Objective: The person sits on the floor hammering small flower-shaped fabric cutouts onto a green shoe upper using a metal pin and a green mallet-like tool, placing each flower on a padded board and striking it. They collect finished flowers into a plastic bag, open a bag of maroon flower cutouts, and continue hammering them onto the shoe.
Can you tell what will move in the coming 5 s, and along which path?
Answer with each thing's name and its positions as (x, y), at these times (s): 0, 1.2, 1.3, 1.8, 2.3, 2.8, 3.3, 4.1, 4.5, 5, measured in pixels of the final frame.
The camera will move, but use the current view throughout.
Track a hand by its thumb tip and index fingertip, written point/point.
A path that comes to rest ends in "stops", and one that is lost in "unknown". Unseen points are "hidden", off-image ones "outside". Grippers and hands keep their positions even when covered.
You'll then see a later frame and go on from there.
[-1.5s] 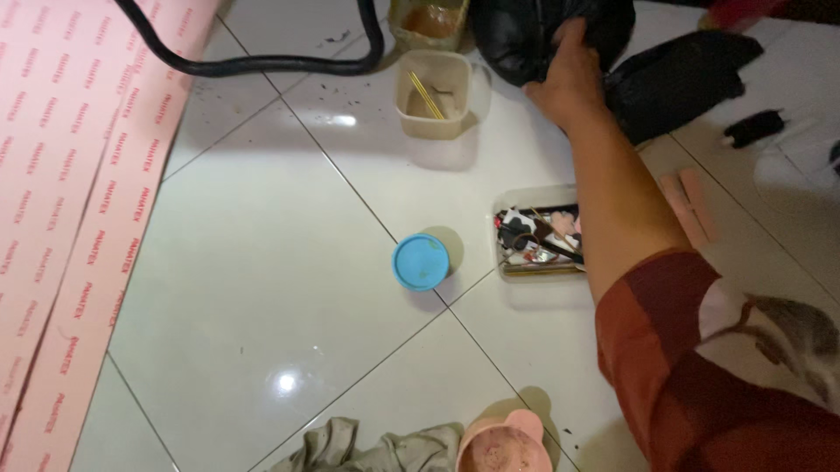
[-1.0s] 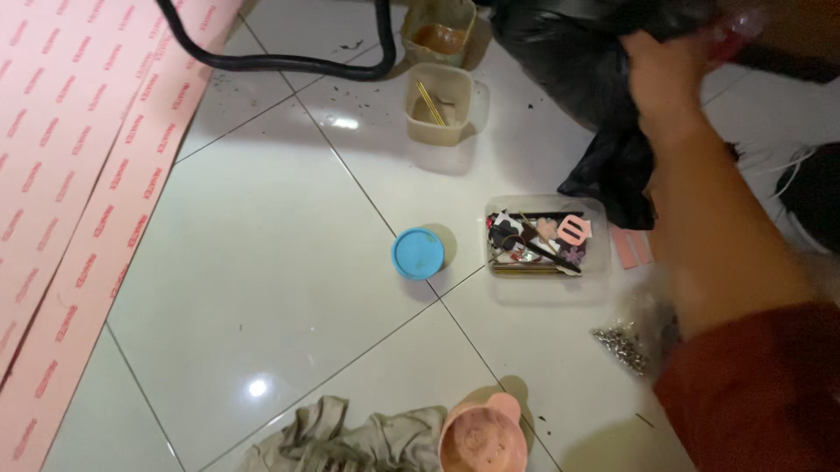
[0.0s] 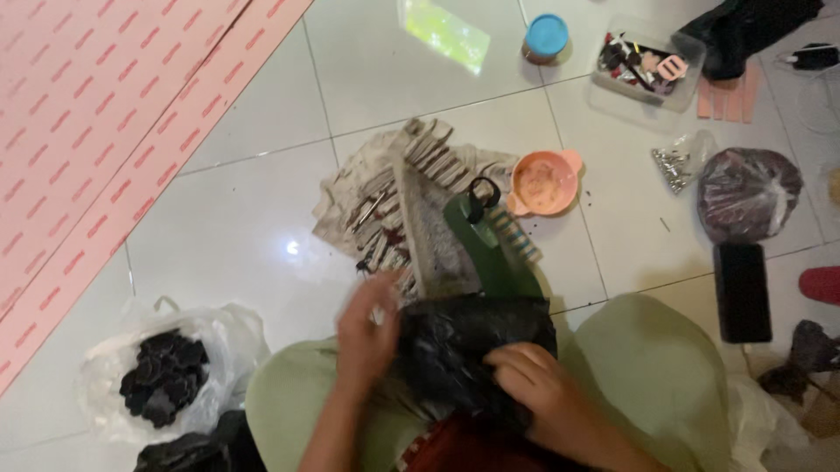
black plastic bag with handles: (466, 351) (459, 316) (453, 312) (469, 314) (458, 334) (464, 334) (471, 341) (471, 340) (473, 348) (476, 344)
left hand: (390, 291)/(390, 271) (461, 393)/(450, 361) (458, 388)/(445, 358) (453, 393)/(447, 377) (459, 406)/(451, 399) (452, 414)/(459, 407) (444, 385)/(454, 361) (451, 383)/(464, 361) (423, 376)/(424, 316) (465, 374)/(425, 344)
right hand: (514, 396)/(506, 379) (491, 388)/(486, 376) (494, 379)/(481, 362) (497, 369)/(487, 349) (499, 363)/(497, 348) (512, 354)/(505, 341) (505, 397)/(498, 349) (503, 402)/(495, 387) (525, 385)/(524, 337) (505, 453)/(492, 415)

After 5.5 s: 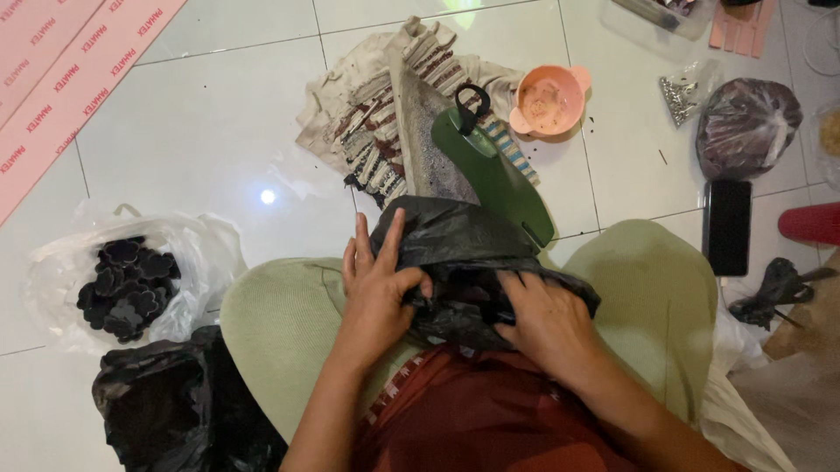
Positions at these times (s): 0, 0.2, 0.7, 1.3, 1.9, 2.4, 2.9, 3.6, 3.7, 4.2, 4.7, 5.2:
black plastic bag with handles: (469, 269) (469, 267) (475, 277) (482, 277) (472, 308) (668, 184) (670, 163) stops
clear plastic bag for maroon flowers: (747, 128) (747, 128) (747, 128) (747, 128) (747, 128) (747, 128) (757, 109) (768, 54) (637, 129) (469, 273) (463, 278) (470, 279)
left hand: (409, 304)/(418, 291) (406, 302)/(410, 273) (395, 335)/(400, 300) (461, 364)/(424, 260) (467, 350)/(475, 327) (451, 315)/(451, 284) (454, 290)/(454, 263) (459, 270)/(463, 251) (471, 271)/(474, 249) (473, 311)/(476, 294) (471, 321)/(473, 315) (467, 313)/(463, 302)
right hand: (496, 323)/(500, 266) (501, 331)/(505, 268) (557, 379)/(546, 338) (569, 349)/(562, 330) (523, 331)/(513, 298) (689, 183)/(698, 173) (793, 106)/outside outside (744, 137)/(769, 119) (513, 311)/(510, 291) (513, 329)/(513, 300) (552, 305)/(542, 285)

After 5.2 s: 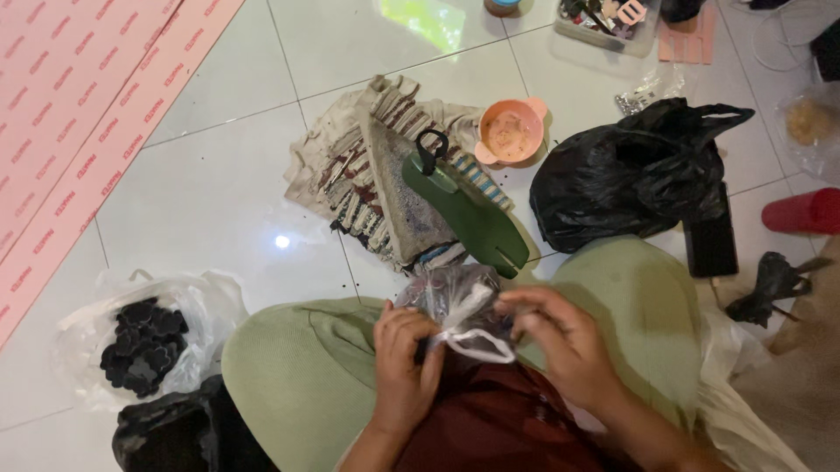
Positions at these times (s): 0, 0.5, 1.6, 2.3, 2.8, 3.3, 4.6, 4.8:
clear plastic bag for maroon flowers: (453, 308) (462, 308) (460, 304) (460, 311) (455, 305) (448, 285) (460, 302) (458, 301)
pile of maroon and grey flower cutouts: hidden hidden hidden (468, 313) (459, 312) (442, 291) (455, 301) (452, 300)
left hand: (443, 342)/(435, 333) (434, 344)/(422, 336) (427, 333)/(438, 322) (429, 331)/(430, 313) (409, 328)/(418, 300) (428, 319)/(405, 267) (437, 328)/(415, 274) (439, 327)/(414, 266)
right hand: (518, 328)/(506, 310) (513, 329)/(500, 311) (492, 319)/(495, 293) (498, 350)/(463, 267) (495, 328)/(467, 272) (466, 301)/(442, 249) (486, 296)/(495, 286) (473, 285)/(478, 267)

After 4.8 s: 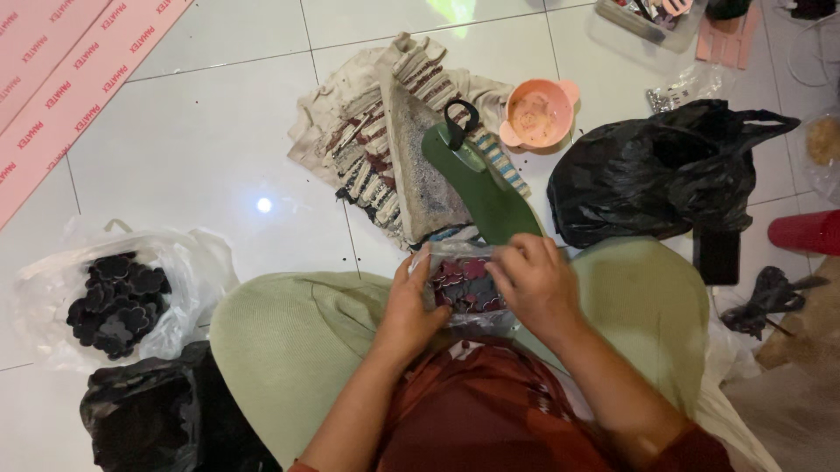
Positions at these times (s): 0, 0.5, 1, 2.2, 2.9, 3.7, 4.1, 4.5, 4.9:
clear plastic bag for maroon flowers: (466, 286) (465, 285) (464, 280) (470, 284) (471, 285) (454, 288) (325, 221) (258, 181) (254, 190)
pile of maroon and grey flower cutouts: (466, 286) (463, 283) (463, 280) (468, 287) (469, 284) (454, 286) (320, 214) (259, 184) (254, 190)
left hand: (447, 312)/(426, 246) (445, 289)/(435, 256) (443, 289)/(434, 257) (448, 287)/(445, 286) (442, 284)/(441, 278) (407, 291)/(402, 258) (281, 203)/(257, 173) (282, 245)/(279, 228) (170, 189)/(182, 195)
right hand: (491, 272)/(500, 254) (486, 280)/(481, 257) (483, 285)/(479, 259) (481, 285)/(474, 262) (489, 273)/(489, 244) (499, 249)/(491, 237) (319, 146)/(327, 134) (340, 195)/(308, 185) (281, 127)/(285, 118)

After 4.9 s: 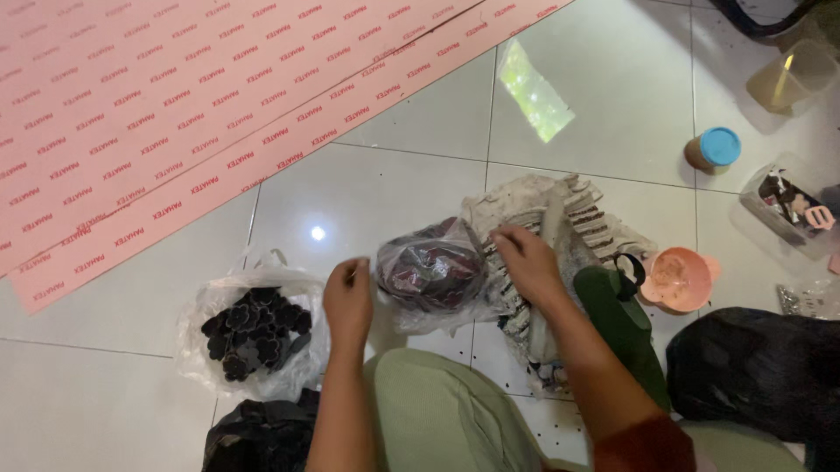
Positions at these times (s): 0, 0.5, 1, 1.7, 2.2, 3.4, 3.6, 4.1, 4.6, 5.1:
black plastic bag with handles: (759, 371) (759, 371) (759, 371) (759, 371) (759, 371) (759, 371) (759, 371) (754, 374) (814, 398) outside
clear plastic bag for maroon flowers: (430, 273) (444, 279) (432, 295) (493, 240) (578, 197) (599, 160) stops
green sandal with black loop: (619, 330) (619, 330) (619, 330) (619, 330) (619, 330) (607, 313) (610, 324) (615, 338) stops
metal punch pin: hidden hidden hidden hidden hidden (508, 207) (519, 195) (507, 194) (483, 199) (477, 196)
pile of maroon and grey flower cutouts: (430, 273) (444, 287) (437, 335) (419, 277) stops
left hand: (368, 252)/(366, 256) (413, 272)/(409, 268) (391, 267)/(382, 244) (379, 352)/(347, 298) (366, 292)/(341, 265) (513, 229)/(512, 226) (510, 212)/(510, 206) (498, 210)/(494, 195) (476, 198)/(464, 192) (467, 199)/(458, 194)
right hand: (485, 234)/(482, 224) (468, 258)/(469, 251) (468, 277)/(457, 266) (567, 235)/(570, 218) (663, 185)/(668, 177) (593, 315)/(644, 279) (610, 344)/(659, 308) (773, 363)/outside outside outside

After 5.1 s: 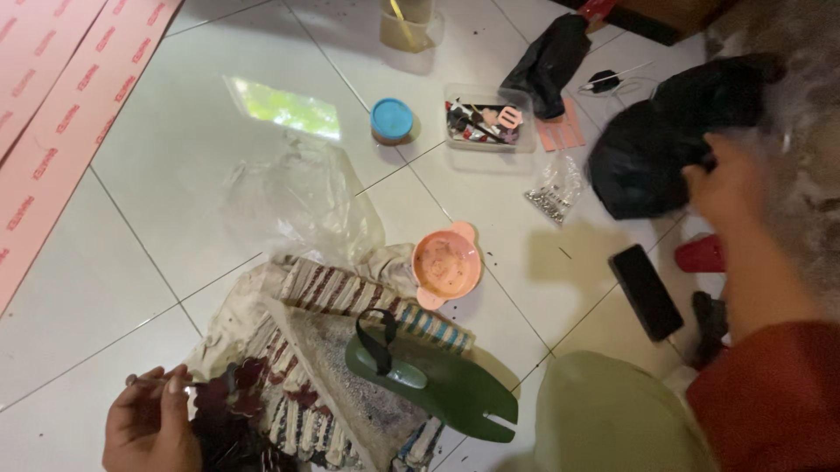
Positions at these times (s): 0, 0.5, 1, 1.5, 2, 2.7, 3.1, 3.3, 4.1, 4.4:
black plastic bag with handles: (643, 160) (623, 165) stops
small clear bag of metal studs: (553, 194) (551, 198) (558, 228) (568, 296) stops
metal punch pin: (164, 382) (159, 391) (167, 377) (175, 377) (116, 402) (124, 397) (149, 383) (231, 396) (241, 408) (215, 376)
single maroon flower cutout: hidden hidden hidden hidden hidden (258, 433) (259, 450) (262, 428) (293, 404) (323, 366)
left hand: (173, 376)/(158, 378) (171, 387)/(157, 384) (179, 378)/(164, 369) (189, 380)/(175, 369) (112, 400)/(104, 401) (124, 392)/(118, 392) (172, 387)/(170, 380) (250, 401)/(253, 390) (252, 406)/(253, 407) (214, 388)/(230, 380)
right hand: (681, 165)/(709, 127) (563, 169)/(574, 189) (566, 202)/(567, 205) (449, 385)/(448, 364) (246, 420)/(231, 403) (261, 441)/(252, 419) (273, 449)/(271, 439) (282, 430)/(280, 417) (312, 403)/(301, 397) (333, 354)/(320, 341)

